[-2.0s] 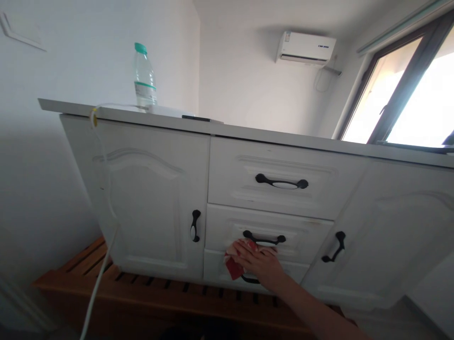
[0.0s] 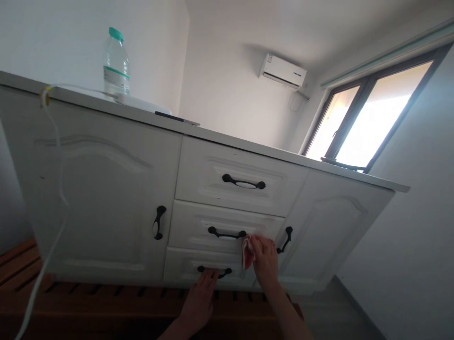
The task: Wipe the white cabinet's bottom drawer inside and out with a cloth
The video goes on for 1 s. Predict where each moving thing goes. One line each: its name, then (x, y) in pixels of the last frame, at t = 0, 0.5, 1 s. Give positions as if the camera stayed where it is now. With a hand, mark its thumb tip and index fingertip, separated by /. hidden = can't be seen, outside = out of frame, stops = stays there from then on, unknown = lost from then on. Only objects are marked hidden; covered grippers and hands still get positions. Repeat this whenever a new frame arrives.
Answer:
red and white cloth: (248, 251) (268, 286) (292, 329)
white bottom drawer with black handle: (214, 269) (215, 274) (216, 315)
left hand: (205, 305)/(218, 272) (212, 301)/(220, 271) outside/(218, 332)

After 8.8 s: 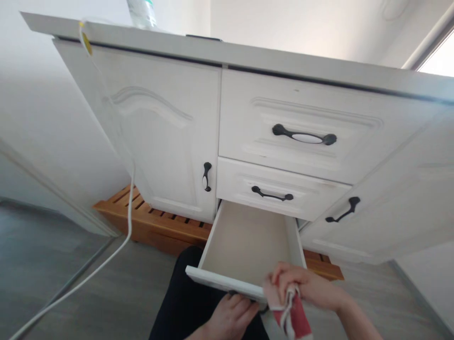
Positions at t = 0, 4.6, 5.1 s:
red and white cloth: (289, 310) (262, 222) (304, 236)
white bottom drawer with black handle: (248, 274) (257, 222) (257, 222)
right hand: (285, 292)/(284, 305) (272, 228)/(256, 222) (309, 244)/(315, 234)

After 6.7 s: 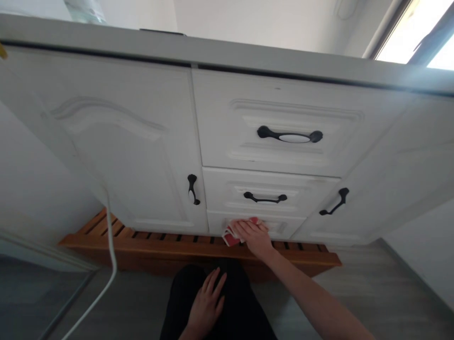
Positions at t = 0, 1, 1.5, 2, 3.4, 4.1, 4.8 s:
red and white cloth: (238, 232) (228, 217) (214, 226) (262, 238) (298, 275) (298, 295) (302, 313)
left hand: (219, 294)/(226, 274) (220, 296)/(227, 275) (221, 294)/(229, 275) (221, 294)/(228, 274) (236, 286)/(243, 277) (298, 301)/(288, 283) (298, 307)/(292, 292)
right hand: (244, 234)/(234, 226) (221, 223)/(209, 217) (205, 240)/(197, 234) (259, 243)/(249, 240) (303, 272)/(297, 267) (308, 302)/(303, 277) (313, 317)/(310, 309)

